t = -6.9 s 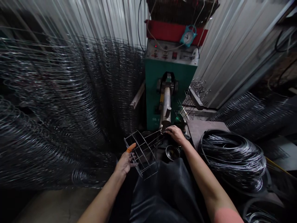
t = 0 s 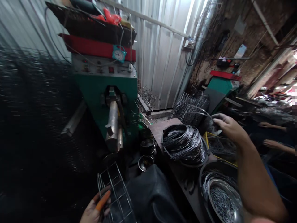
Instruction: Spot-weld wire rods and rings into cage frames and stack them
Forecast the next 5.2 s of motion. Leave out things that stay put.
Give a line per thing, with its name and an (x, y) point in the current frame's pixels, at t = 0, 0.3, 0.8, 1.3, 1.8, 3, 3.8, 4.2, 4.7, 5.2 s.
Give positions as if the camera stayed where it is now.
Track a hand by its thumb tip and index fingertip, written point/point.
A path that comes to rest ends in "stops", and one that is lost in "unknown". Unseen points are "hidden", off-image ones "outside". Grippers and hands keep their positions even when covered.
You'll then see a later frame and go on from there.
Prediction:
round wire basket frame: (115, 195) (110, 204) (106, 213) (104, 215) (80, 216) (107, 174) (108, 172) (110, 172) (108, 169) (107, 174)
U-shaped wire rod: (199, 110) (192, 129) (179, 200) (167, 166) (144, 142) (126, 149) (126, 146) (126, 146) (130, 148) (130, 147)
U-shaped wire rod: (197, 113) (191, 188) (145, 213) (139, 222) hidden hidden hidden hidden (104, 193) (115, 170)
left hand: (109, 200)/(106, 189) (106, 203)/(105, 189) (102, 209)/(103, 198) (101, 205)/(102, 201) (66, 212)/(70, 207) (106, 165)/(104, 164) (107, 159)/(105, 161) stops
right hand: (214, 119)/(211, 119) (198, 132)/(197, 135) outside/(147, 218) (174, 171)/(171, 168) (150, 145)/(149, 144) (128, 147)/(129, 149) (128, 145)/(129, 147) (128, 150)/(129, 147) (107, 196)/(103, 194) (123, 172)/(119, 169)

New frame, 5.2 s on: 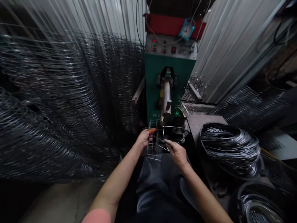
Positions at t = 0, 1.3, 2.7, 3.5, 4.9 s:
round wire basket frame: (155, 141) (156, 134) (148, 148) (152, 167) (159, 141)
U-shaped wire rod: (176, 128) (173, 123) (175, 140) (175, 131) (170, 126)
U-shaped wire rod: (162, 141) (170, 129) (173, 148) (179, 134) (170, 132)
left hand: (157, 129)/(154, 131) (157, 125)/(154, 126) (147, 139)/(146, 139) (130, 160)/(141, 159) (159, 133)/(154, 132)
right hand: (167, 145)/(164, 141) (174, 129)/(173, 129) (186, 141)/(183, 134) (187, 166)/(184, 164) (172, 124)/(174, 124)

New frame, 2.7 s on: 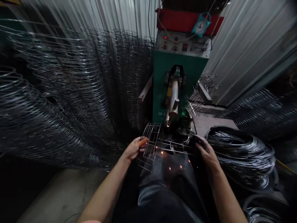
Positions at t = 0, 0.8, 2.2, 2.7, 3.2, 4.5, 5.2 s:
round wire basket frame: (150, 147) (153, 167) (162, 141) (162, 140) (161, 138) (161, 136) (149, 161)
U-shaped wire rod: (179, 142) (179, 133) (174, 128) (175, 125) (176, 124) (174, 121) (176, 142)
U-shaped wire rod: (175, 151) (183, 137) (174, 133) (174, 131) (174, 132) (174, 126) (176, 150)
left hand: (150, 138)/(149, 139) (132, 158)/(142, 157) (162, 134)/(157, 132) (163, 132)/(158, 131) (162, 131)/(157, 130) (160, 125)/(155, 126) (136, 153)/(141, 146)
right hand: (190, 144)/(188, 137) (189, 171)/(186, 169) (177, 126)/(179, 126) (176, 124)/(178, 124) (176, 125)/(177, 124) (173, 118)/(176, 119) (199, 153)/(205, 145)

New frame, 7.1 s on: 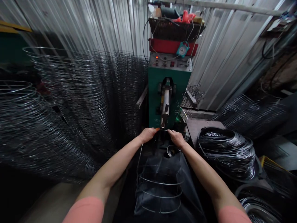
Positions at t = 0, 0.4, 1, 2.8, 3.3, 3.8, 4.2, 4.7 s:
round wire basket frame: (160, 189) (160, 184) (160, 184) (160, 182) (156, 179) (141, 175) (148, 164) (147, 158)
U-shaped wire rod: (162, 129) (163, 128) (162, 128) (162, 128) (158, 127) (153, 136) (165, 140) (164, 137)
U-shaped wire rod: (162, 131) (163, 129) (162, 129) (163, 130) (159, 128) (156, 137) (167, 143) (165, 140)
short wire piece: hidden hidden hidden hidden hidden hidden (171, 145) (167, 140)
left hand: (156, 133)/(160, 129) (156, 131)/(159, 129) (157, 130)/(160, 129) (139, 177)/(150, 184) (135, 178)/(138, 179) (132, 176)/(131, 173) (148, 165)/(142, 161) (146, 158)/(142, 156)

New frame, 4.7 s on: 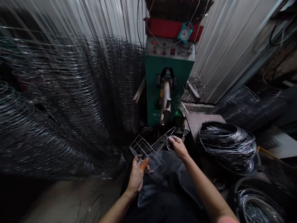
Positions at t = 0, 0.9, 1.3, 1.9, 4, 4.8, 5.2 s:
round wire basket frame: (148, 158) (149, 149) (149, 147) (149, 147) (149, 158) (145, 161) (147, 161)
U-shaped wire rod: (165, 135) (162, 128) (161, 127) (161, 126) (161, 133) (160, 135) (164, 136)
U-shaped wire rod: (167, 138) (164, 131) (163, 130) (163, 130) (165, 137) (162, 138) (167, 140)
short wire piece: (168, 138) (165, 129) (165, 126) hidden hidden hidden hidden
short wire piece: hidden hidden hidden hidden hidden (188, 169) (170, 139)
left hand: (147, 159)/(142, 156) (148, 147)/(143, 147) (149, 141)/(143, 142) (149, 141)/(143, 142) (141, 159)/(143, 157) (136, 164)/(136, 156) (138, 165)/(139, 156)
right hand: (168, 137)/(169, 141) (166, 128)/(166, 132) (166, 124)/(165, 127) (164, 149)/(161, 150) outside (187, 169)/(191, 173) (170, 139)/(169, 143)

